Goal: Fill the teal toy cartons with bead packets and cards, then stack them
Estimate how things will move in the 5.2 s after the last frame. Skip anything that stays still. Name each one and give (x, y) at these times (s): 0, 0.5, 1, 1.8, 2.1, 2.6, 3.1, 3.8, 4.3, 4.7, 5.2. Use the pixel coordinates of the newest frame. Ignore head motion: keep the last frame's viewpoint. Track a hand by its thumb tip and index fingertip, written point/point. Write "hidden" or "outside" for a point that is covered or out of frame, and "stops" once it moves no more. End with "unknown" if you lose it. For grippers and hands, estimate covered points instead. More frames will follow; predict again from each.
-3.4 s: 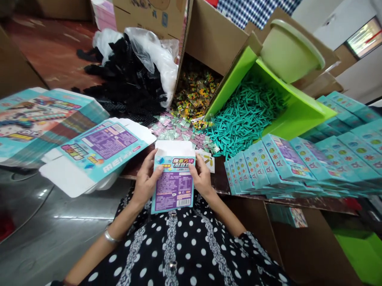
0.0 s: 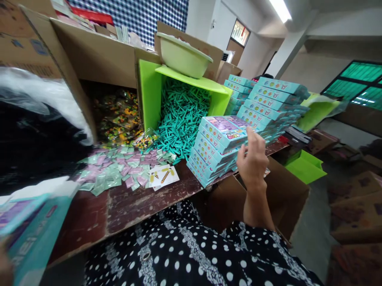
teal toy carton: hidden (87, 249) (108, 265) (124, 211) (126, 218) (121, 227) (118, 229) (117, 232) (114, 235) (111, 244) (108, 255)
right hand: (244, 147)/(243, 128) (104, 230)/(100, 181) (141, 261)/(144, 245) (131, 178)/(129, 159) (126, 183)/(121, 184) (124, 188)/(133, 183) (119, 199)/(116, 201) (129, 205)/(120, 190) (145, 193)/(143, 189) (164, 189)/(161, 175) (170, 181)/(165, 174)

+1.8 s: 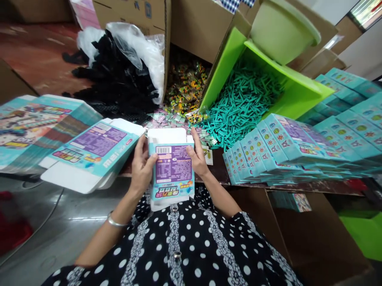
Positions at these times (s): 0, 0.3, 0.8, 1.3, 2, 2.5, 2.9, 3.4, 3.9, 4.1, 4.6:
teal toy carton: (172, 169) (168, 174) (165, 179) (166, 181) (166, 182) (165, 184) (160, 189) (154, 194) (150, 189) (149, 189) (140, 181)
white picture card: hidden hidden hidden hidden hidden hidden (199, 155) (201, 154) (199, 137) (187, 143) (165, 161)
left hand: (158, 154)/(146, 136) (153, 153)/(157, 150) (149, 153)/(144, 156) (159, 156)/(160, 155) (154, 164)/(156, 159) (162, 180)/(156, 160) unknown
right hand: (187, 146)/(187, 129) (179, 148)/(172, 146) (175, 151)/(180, 150) (171, 157)/(166, 158) (176, 167)/(171, 151) (190, 163)/(186, 158) (198, 167)/(200, 154) (205, 163)/(203, 155) (205, 136)/(207, 133) (194, 139)/(196, 126) (174, 152)/(175, 147)

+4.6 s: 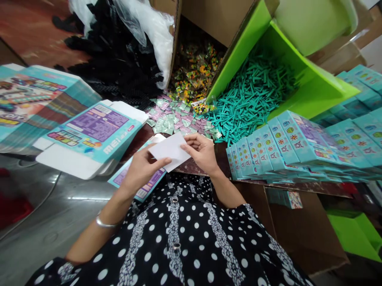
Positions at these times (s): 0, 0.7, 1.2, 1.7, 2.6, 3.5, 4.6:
teal toy carton: (142, 175) (142, 175) (142, 175) (142, 175) (154, 176) (157, 164) (158, 165)
white picture card: (170, 152) (161, 156) (164, 157) (149, 161) (174, 159) hidden hidden
white picture card: hidden hidden (190, 149) (203, 146) stops
left hand: (171, 156)/(165, 146) (168, 154)/(169, 155) (164, 154)/(164, 155) (157, 156)/(161, 154) (151, 163)/(144, 160) (154, 150)/(150, 155) (153, 150)/(148, 155)
right hand: (180, 143)/(182, 139) (182, 156)/(179, 151) (189, 145)/(199, 149) (197, 155)/(201, 139) (170, 157)/(169, 162) (184, 136)/(183, 138) (223, 135)/(225, 133)

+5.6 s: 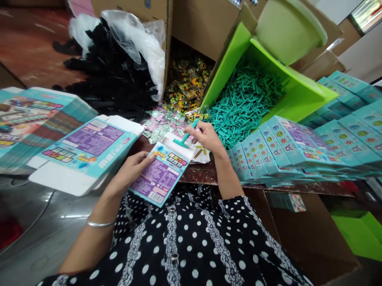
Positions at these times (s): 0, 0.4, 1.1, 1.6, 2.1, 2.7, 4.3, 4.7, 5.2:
teal toy carton: (162, 172) (157, 175) (156, 170) (156, 169) (157, 169) (155, 170) (157, 165) (163, 166) (167, 171)
clear packet of colorful beads: (196, 116) (196, 116) (176, 108) (145, 115) (145, 112) (166, 101) hidden (218, 107) (174, 135)
teal plastic tool: (186, 136) (166, 147) hidden hidden hidden hidden hidden hidden hidden
left hand: (157, 156)/(156, 161) (150, 159)/(150, 164) (147, 157)/(148, 163) (146, 158)/(147, 163) (146, 157)/(147, 164) (145, 156)/(147, 163) (136, 161)/(138, 158) (142, 162)/(141, 156) (151, 165)/(150, 160)
right hand: (184, 128)/(185, 133) (168, 137)/(167, 132) (174, 102)/(174, 105) (132, 103)/(138, 109) (135, 100)/(136, 103) (157, 92)/(152, 88) unknown

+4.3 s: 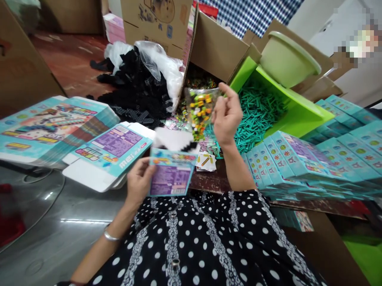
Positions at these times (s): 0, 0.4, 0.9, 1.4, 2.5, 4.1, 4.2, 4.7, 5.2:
teal toy carton: (172, 168) (178, 169) (182, 174) (183, 174) (184, 185) (267, 147) (305, 138) (332, 158) (327, 152)
clear packet of colorful beads: hidden (230, 121) (194, 142) hidden hidden hidden hidden hidden hidden
left hand: (156, 163)/(155, 161) (161, 164)/(158, 160) (169, 167)/(166, 163) (172, 168)/(169, 165) (174, 160)/(168, 161) unknown

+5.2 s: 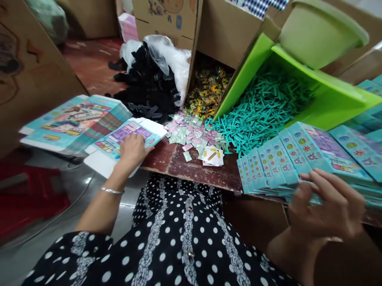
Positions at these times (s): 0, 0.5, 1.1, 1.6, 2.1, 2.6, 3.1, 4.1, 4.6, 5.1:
bunch of flat teal cartons: (125, 145) (134, 144) (132, 136) (162, 174) (171, 150) (176, 161) (168, 160) (130, 134) (133, 148) (133, 148)
flat teal toy carton: hidden hidden hidden hidden hidden hidden hidden hidden (132, 133) (117, 89)
left hand: (152, 147)/(144, 142) (133, 139)/(121, 135) (116, 127)/(108, 124) (156, 133)/(160, 148) (147, 125)/(148, 141) (162, 133)/(168, 142) (160, 125)/(169, 135) (113, 139)/(109, 138) (157, 140)/(140, 138) (78, 108)/(89, 112)
right hand: (296, 179)/(311, 171) (169, 147)/(172, 153) (148, 128)/(155, 136) (152, 186)/(157, 170) (190, 146)/(180, 145) (170, 152)/(179, 162) (186, 138)/(172, 143) (153, 123)/(155, 125) (179, 152)/(181, 149) (191, 153)/(189, 141)

